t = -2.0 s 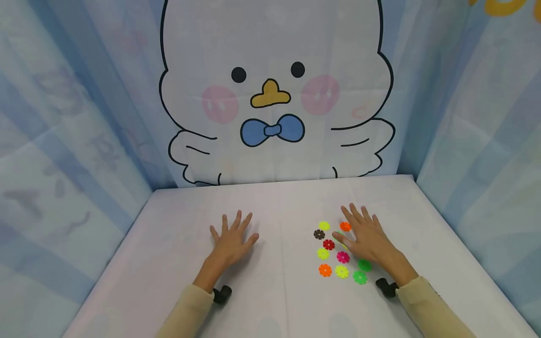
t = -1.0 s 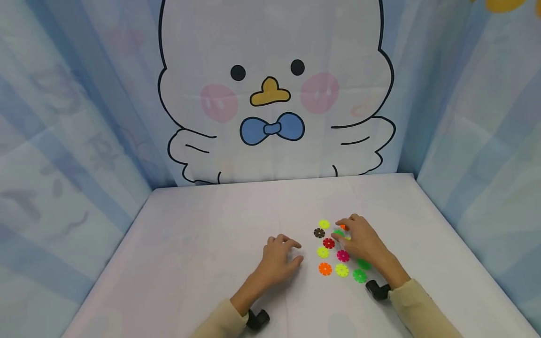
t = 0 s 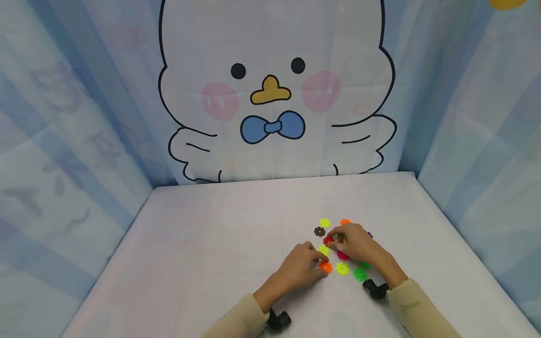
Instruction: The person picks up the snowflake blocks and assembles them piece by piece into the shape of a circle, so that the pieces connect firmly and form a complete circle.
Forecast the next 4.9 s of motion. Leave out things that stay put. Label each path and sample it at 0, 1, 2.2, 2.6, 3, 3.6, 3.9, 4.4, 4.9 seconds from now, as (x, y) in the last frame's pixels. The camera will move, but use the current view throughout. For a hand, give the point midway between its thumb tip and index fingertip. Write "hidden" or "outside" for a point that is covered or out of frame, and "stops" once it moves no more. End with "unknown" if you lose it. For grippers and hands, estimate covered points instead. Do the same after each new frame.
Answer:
orange snowflake block: (325, 268) (299, 248) (282, 233) (282, 233) (282, 233) (281, 234) (282, 235) (282, 235) (281, 230)
red snowflake block: (329, 241) (319, 237) (291, 235) stops
left hand: (328, 267) (301, 249) (281, 233) stops
right hand: (328, 242) (321, 236) (293, 232) stops

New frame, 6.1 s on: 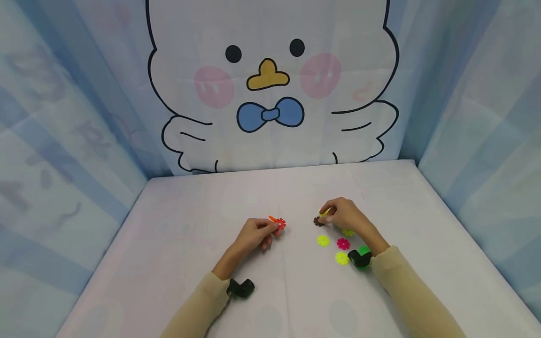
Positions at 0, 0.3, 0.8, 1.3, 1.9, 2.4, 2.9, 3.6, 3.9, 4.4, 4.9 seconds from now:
dark brown snowflake block: (319, 222) (318, 221) (319, 221) (316, 221) (305, 222) (293, 228) (291, 226) stops
right hand: (321, 217) (321, 220) (323, 221) (320, 220) (309, 223) (298, 228) (297, 227) stops

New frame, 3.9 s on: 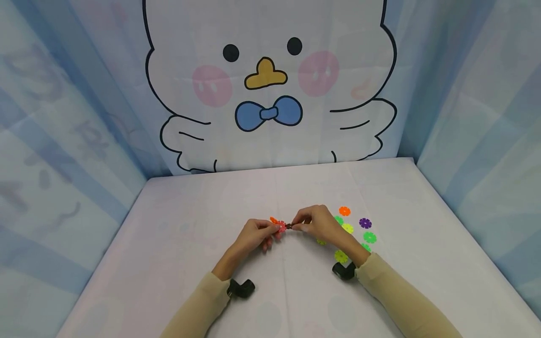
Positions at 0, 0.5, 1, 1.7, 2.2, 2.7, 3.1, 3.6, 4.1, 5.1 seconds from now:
yellow snowflake block: (323, 210) (323, 210) (323, 210) (323, 210) (323, 210) (323, 210) (323, 210) (323, 210) (323, 210) (298, 223)
right hand: (294, 227) (292, 227) (292, 228) (291, 228) (290, 228) (291, 226) (315, 212) (324, 210) (325, 208) (303, 221)

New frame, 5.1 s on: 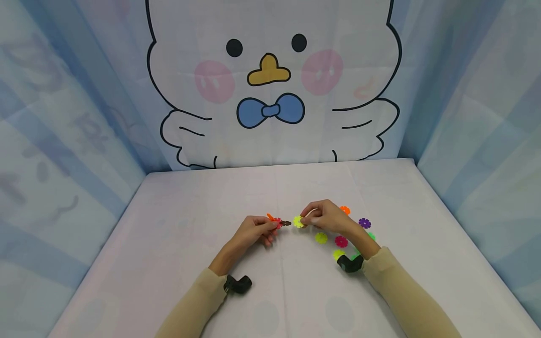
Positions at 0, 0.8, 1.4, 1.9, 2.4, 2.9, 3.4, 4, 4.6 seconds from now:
orange snowflake block: (270, 217) (270, 217) (270, 217) (270, 218) (269, 218) (270, 211) (277, 204) stops
yellow snowflake block: (299, 222) (296, 223) (295, 223) (295, 225) (294, 227) (291, 225) (288, 227) stops
right hand: (303, 220) (302, 221) (301, 222) (299, 224) (298, 225) (297, 225) (294, 225) (320, 236) (323, 236)

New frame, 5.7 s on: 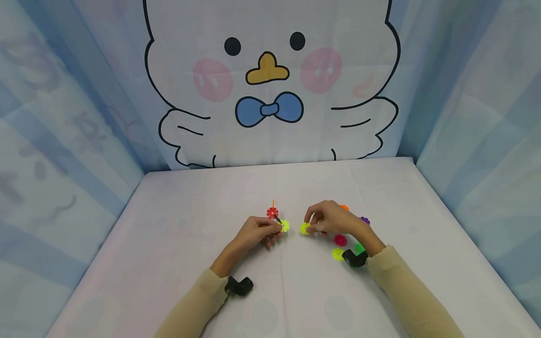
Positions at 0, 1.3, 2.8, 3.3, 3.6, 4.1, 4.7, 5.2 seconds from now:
yellow snowflake block: (305, 228) (292, 226) (289, 224) stops
right hand: (308, 229) (297, 227) (292, 227) (292, 226) (306, 218) (343, 203) (347, 210) (350, 207)

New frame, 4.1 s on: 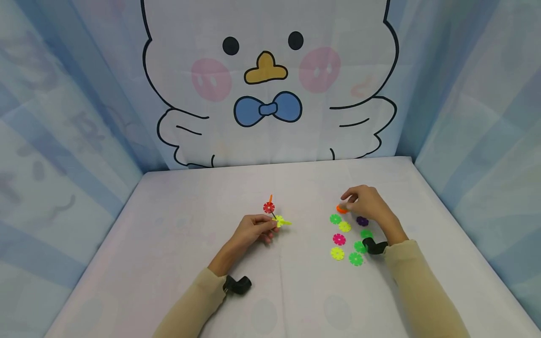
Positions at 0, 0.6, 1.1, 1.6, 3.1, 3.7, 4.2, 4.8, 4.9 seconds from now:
orange snowflake block: (342, 208) (342, 209) (343, 208) (330, 211) (298, 226) stops
right hand: (342, 203) (345, 209) (348, 206) (333, 209) (301, 223) stops

